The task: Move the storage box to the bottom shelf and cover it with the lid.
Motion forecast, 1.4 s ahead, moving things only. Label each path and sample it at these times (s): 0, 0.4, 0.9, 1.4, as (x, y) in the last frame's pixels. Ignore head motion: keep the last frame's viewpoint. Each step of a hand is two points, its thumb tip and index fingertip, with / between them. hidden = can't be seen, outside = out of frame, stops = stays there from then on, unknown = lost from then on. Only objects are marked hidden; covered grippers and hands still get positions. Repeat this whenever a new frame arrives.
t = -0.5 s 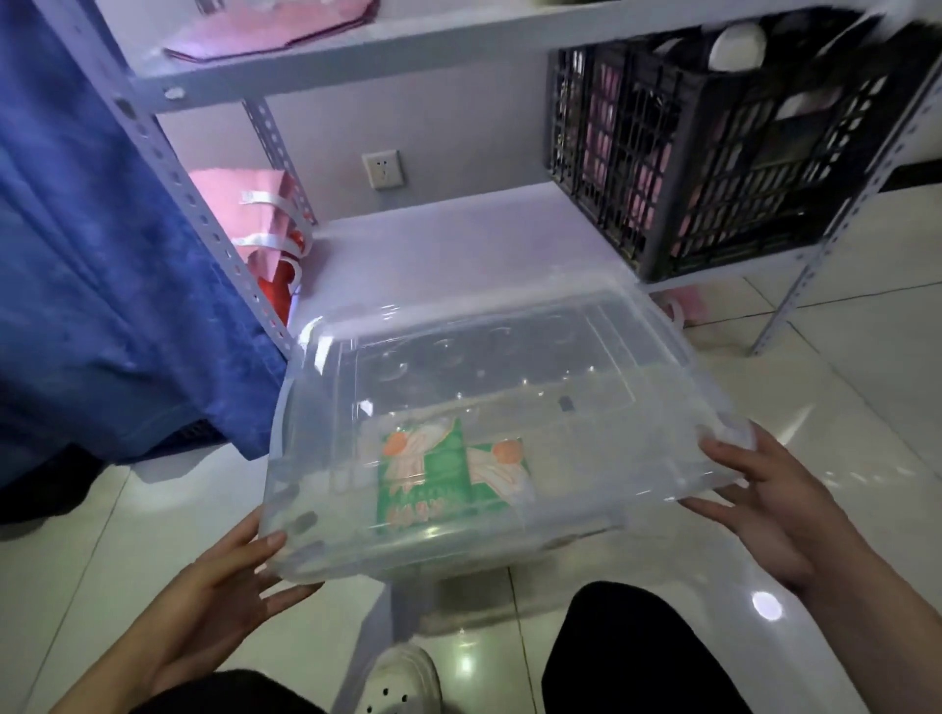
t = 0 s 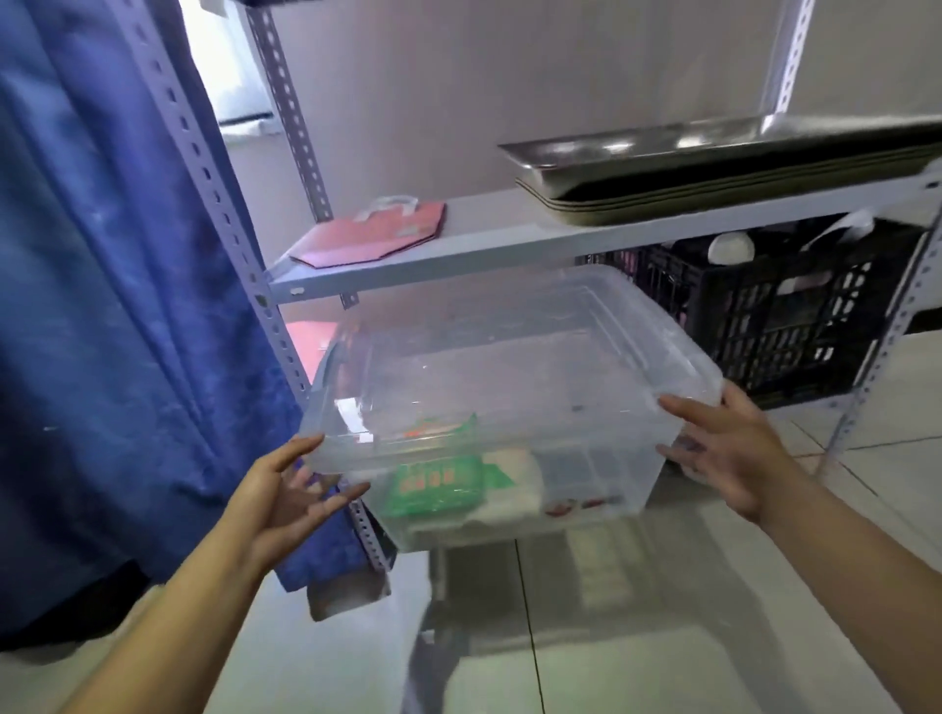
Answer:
clear plastic storage box with lid: (508, 405) (497, 376) (487, 367) (483, 357)
left hand: (330, 446)/(337, 436) (360, 375)/(353, 361) (390, 352)/(373, 333) (400, 343)/(387, 321)
right hand: (660, 405)/(674, 370) (611, 327)/(659, 285) (586, 353)/(608, 295) (579, 352)/(599, 283)

